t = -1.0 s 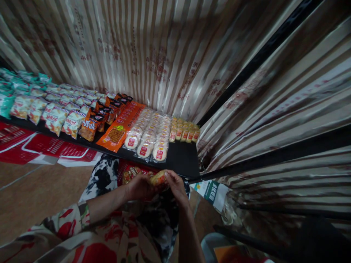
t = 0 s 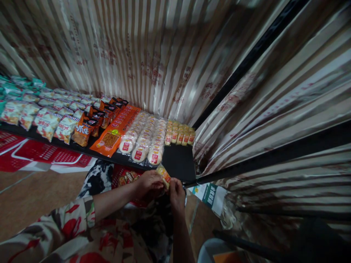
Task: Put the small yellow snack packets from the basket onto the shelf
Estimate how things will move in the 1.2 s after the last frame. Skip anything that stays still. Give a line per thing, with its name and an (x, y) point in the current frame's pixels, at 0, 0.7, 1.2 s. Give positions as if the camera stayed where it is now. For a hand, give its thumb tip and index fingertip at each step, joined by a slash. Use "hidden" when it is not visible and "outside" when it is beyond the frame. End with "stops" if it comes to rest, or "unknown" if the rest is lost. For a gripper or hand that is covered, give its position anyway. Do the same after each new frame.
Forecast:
small yellow snack packet: (164, 175) (169, 170) (176, 166)
right hand: (172, 178)/(170, 181) (171, 177)/(172, 173) (172, 171)/(176, 167)

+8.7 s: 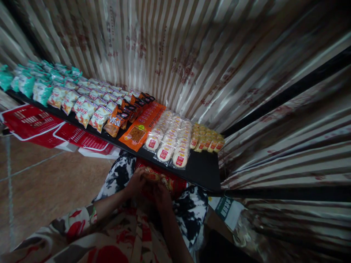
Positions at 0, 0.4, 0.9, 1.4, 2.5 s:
small yellow snack packet: hidden (149, 180) (150, 180) (154, 182) (184, 177)
left hand: (142, 179)/(149, 176) (140, 181)/(146, 179) (143, 181)/(150, 171) (147, 180)/(154, 175) (179, 183)/(182, 169)

